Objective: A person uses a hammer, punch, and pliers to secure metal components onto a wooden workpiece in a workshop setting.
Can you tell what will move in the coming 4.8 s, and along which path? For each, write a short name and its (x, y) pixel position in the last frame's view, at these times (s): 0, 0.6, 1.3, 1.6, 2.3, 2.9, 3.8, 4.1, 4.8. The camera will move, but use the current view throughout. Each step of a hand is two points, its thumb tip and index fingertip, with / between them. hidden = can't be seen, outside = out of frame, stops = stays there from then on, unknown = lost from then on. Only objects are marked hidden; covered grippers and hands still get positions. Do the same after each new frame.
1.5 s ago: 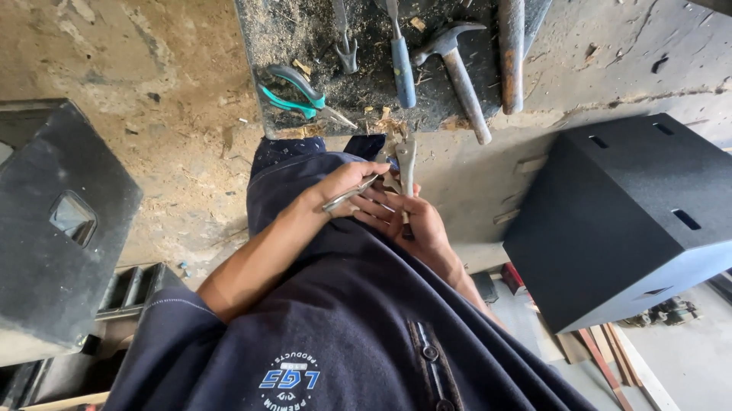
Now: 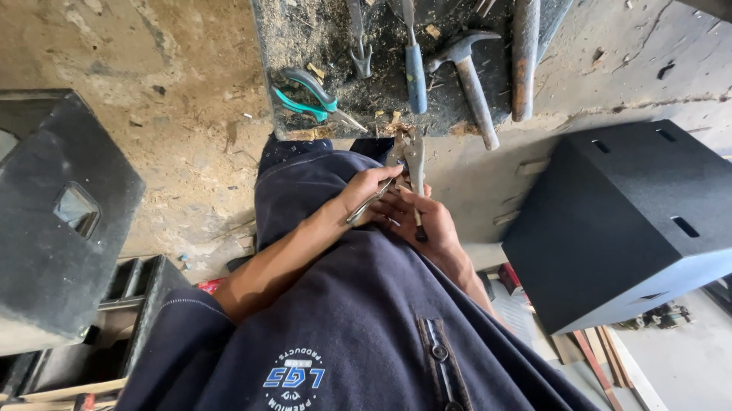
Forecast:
silver locking pliers: (412, 174) (412, 171) (411, 168) (415, 167) (405, 171) (418, 171) (431, 197) (439, 220) (370, 252)
left hand: (403, 168)/(408, 196) (392, 159)/(399, 183) (402, 162)/(410, 197) (398, 154)/(410, 194) (396, 160)/(413, 176) (401, 171)/(414, 183) (404, 173)/(405, 162) (413, 176)/(412, 167) (392, 267)/(399, 259)
right hand: (404, 193)/(383, 186) (405, 185)/(388, 189) (383, 165)/(380, 185) (378, 166)/(376, 194) (384, 173)/(382, 196) (405, 185)/(404, 187) (437, 227)/(449, 221) (450, 250)/(457, 254) (383, 269)/(395, 262)

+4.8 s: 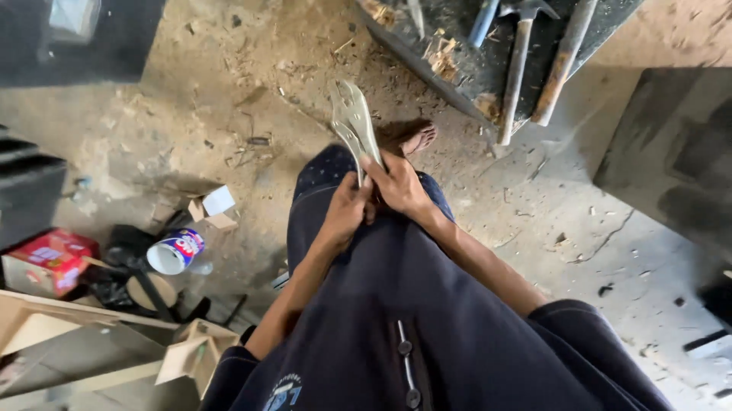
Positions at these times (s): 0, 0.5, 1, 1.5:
silver locking pliers: (359, 137) (297, 224) (277, 196) (263, 173)
left hand: (366, 176)/(373, 185) (296, 234)/(321, 235) (268, 212)/(311, 217) (267, 198)/(309, 209)
right hand: (362, 158)/(371, 174) (298, 237)/(317, 235) (281, 221)/(297, 220) (287, 191)/(293, 188)

